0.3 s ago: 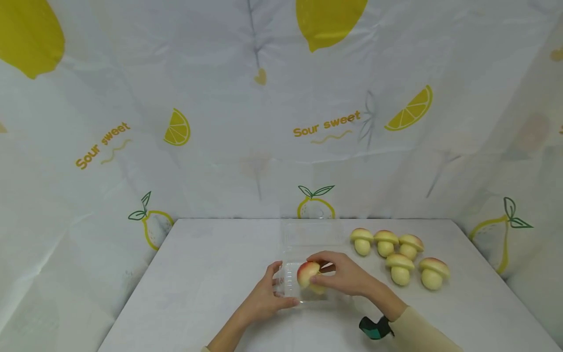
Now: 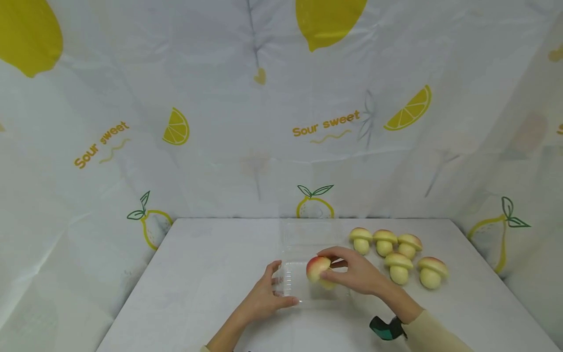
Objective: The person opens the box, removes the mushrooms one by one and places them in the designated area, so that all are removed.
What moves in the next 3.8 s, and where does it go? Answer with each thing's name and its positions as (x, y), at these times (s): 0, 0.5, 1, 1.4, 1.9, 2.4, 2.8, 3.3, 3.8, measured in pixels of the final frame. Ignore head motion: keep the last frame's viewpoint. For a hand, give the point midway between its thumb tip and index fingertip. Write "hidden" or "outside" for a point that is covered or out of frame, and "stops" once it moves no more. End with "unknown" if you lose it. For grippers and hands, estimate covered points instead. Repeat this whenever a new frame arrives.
yellow toy mushroom with red-tinged cap: (320, 272) (340, 265) (357, 260) (366, 258) (373, 258) (375, 260) (372, 262) (369, 263) (368, 266)
right hand: (325, 267) (347, 259) (367, 253) (376, 250) (381, 249) (381, 251) (379, 253) (376, 256) (374, 258)

